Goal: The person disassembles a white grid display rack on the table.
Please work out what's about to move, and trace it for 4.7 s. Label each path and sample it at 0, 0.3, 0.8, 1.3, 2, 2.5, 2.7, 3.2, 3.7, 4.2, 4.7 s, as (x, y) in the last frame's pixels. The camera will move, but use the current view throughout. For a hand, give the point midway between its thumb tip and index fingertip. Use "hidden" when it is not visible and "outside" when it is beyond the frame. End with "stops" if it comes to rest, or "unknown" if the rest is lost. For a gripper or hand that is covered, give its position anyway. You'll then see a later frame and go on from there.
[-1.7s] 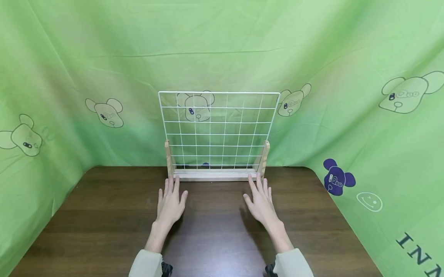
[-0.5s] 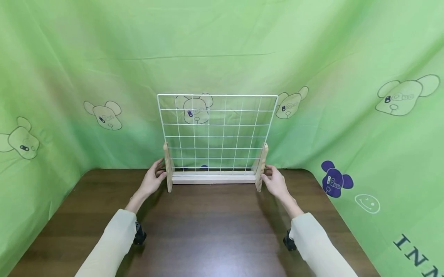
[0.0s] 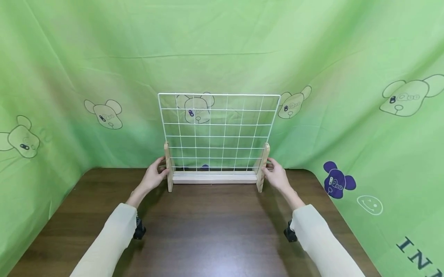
white wire grid panel: (218, 136) (217, 136) (217, 136) (218, 137) (218, 140) (218, 141) (218, 141) (214, 143) (213, 146) (212, 147) (205, 151)
wooden rack base: (215, 178) (215, 178) (214, 178) (214, 179) (215, 181) (214, 183) (215, 183) (212, 185) (211, 187) (209, 188) (205, 192)
left hand: (180, 162) (178, 154) (176, 153) (176, 150) (176, 157) (179, 168) (179, 169) (175, 174) (174, 179) (172, 182) (166, 189)
right hand: (276, 162) (279, 157) (278, 156) (279, 156) (279, 156) (279, 156) (279, 156) (275, 157) (273, 155) (272, 155) (267, 154)

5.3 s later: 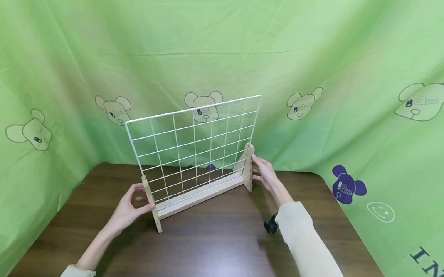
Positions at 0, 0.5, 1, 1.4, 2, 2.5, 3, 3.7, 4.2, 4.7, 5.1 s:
white wire grid panel: (203, 153) (195, 155) stops
wooden rack base: (203, 196) (197, 200) stops
left hand: (163, 196) (156, 204) (154, 207) (153, 204) stops
right hand: (265, 156) (257, 157) (250, 160) (252, 160) (226, 164) (230, 162) (231, 160) stops

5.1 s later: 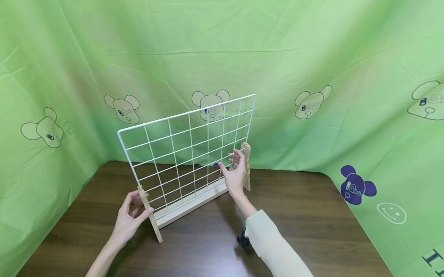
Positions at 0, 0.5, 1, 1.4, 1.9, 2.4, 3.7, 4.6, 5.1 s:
white wire grid panel: (199, 155) (199, 155) (200, 152) (200, 150) (199, 149) (199, 145) (198, 139) (199, 137) (200, 135)
right hand: (238, 156) (238, 156) (239, 153) (239, 152) (240, 150) (240, 146) (240, 142) stops

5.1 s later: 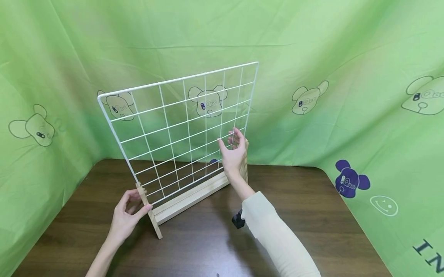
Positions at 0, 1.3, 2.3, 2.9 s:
white wire grid panel: (197, 130) (198, 123) (197, 108) (196, 108)
right hand: (238, 133) (240, 126) (241, 113) (241, 112)

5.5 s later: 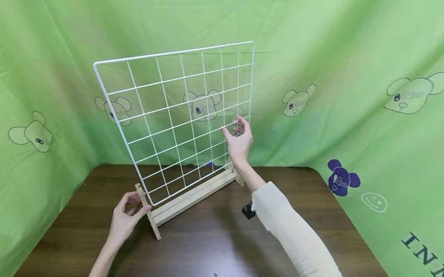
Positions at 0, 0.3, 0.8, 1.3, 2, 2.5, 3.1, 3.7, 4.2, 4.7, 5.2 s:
white wire grid panel: (199, 119) (202, 126) (204, 132) (209, 140) (217, 147) (222, 154) (226, 162) (230, 174) (230, 185) (235, 193) (239, 202)
wooden rack base: (198, 196) (198, 196) (198, 196) (199, 197) (197, 199) (194, 200) (191, 201) (188, 202) (185, 201) (181, 201) (177, 203)
left hand: (158, 199) (157, 200) (158, 200) (158, 202) (156, 207) (154, 210) (151, 212) (147, 217) (143, 218) (141, 221) (135, 227)
right hand: (242, 122) (244, 127) (247, 133) (250, 139) (257, 145) (262, 150) (267, 155) (270, 164) (270, 169) (271, 174) (272, 179)

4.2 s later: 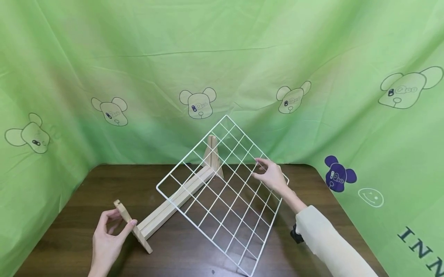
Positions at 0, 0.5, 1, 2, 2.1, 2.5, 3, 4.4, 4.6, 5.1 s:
white wire grid panel: (227, 182) (232, 190) (236, 200) (240, 213) (239, 214) (240, 213) (243, 214) stops
wooden rack base: (181, 199) (178, 199) (173, 200) (166, 202) stops
left hand: (140, 216) (138, 219) (132, 224) (126, 228) (126, 229) (129, 230) (134, 235) (130, 234) stops
right hand: (266, 167) (267, 171) (269, 176) (266, 186) (265, 187) (264, 186) (264, 184) (272, 204) (273, 215) (280, 238)

